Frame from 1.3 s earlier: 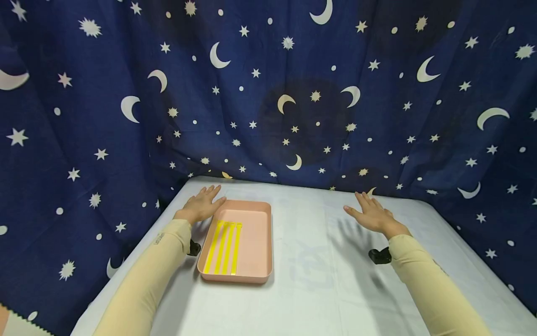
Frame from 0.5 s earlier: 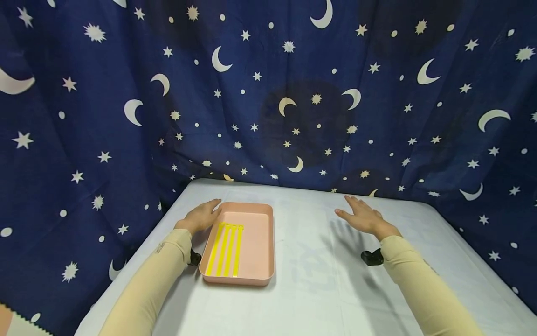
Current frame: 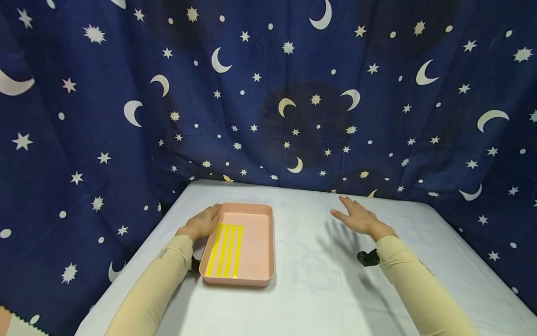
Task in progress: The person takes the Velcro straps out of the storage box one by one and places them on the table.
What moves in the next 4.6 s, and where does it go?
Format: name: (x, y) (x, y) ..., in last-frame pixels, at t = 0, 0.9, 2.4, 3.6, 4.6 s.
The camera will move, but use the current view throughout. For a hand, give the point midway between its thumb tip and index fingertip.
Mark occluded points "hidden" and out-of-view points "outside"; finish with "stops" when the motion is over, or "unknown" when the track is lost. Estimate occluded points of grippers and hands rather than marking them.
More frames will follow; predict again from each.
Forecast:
right hand: (345, 204) (329, 202) (300, 206) (282, 214) (264, 226)

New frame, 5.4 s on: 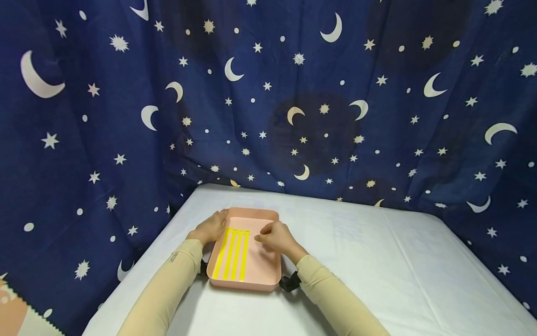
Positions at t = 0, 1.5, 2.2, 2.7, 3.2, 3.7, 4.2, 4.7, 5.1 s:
right hand: (265, 237) (260, 256) (254, 259) (253, 257) (258, 252) (261, 252) (258, 252) (255, 252) (253, 252)

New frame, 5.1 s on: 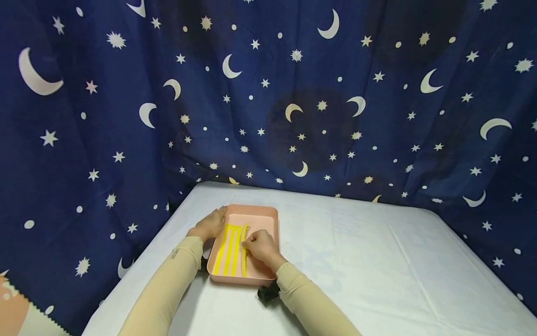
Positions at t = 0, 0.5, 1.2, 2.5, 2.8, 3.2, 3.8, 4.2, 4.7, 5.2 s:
yellow Velcro strap: (244, 249) (244, 248) (246, 246) (250, 243) (251, 243) (252, 243) (255, 243) stops
right hand: (252, 248) (252, 245) (254, 242) (257, 237) (259, 236) (260, 236) (263, 236) (264, 236) (267, 234) (269, 235)

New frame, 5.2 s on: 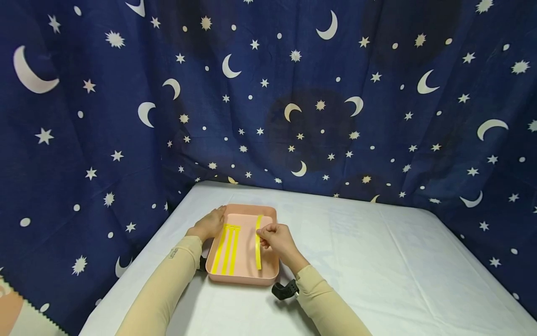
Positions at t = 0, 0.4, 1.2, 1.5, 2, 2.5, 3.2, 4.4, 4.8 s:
yellow Velcro strap: (258, 242) (260, 242) (268, 240) (270, 240) (275, 241) (277, 242) (282, 244) (283, 250) (283, 250)
right hand: (267, 234) (268, 235) (277, 233) (279, 233) (284, 233) (287, 234) (292, 239) (292, 245) (291, 246)

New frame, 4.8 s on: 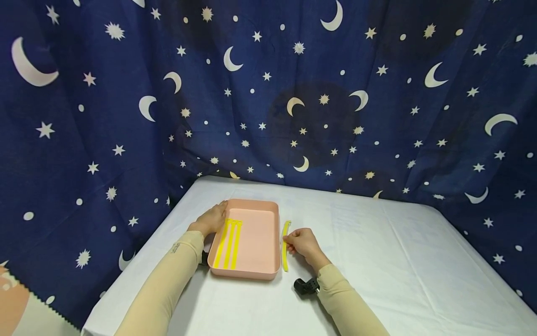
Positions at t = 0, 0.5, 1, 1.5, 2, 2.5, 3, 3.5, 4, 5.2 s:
right hand: (293, 242) (292, 243) (293, 244) (293, 246) (294, 246) (293, 244) (293, 237) (289, 230) (282, 225) (257, 235)

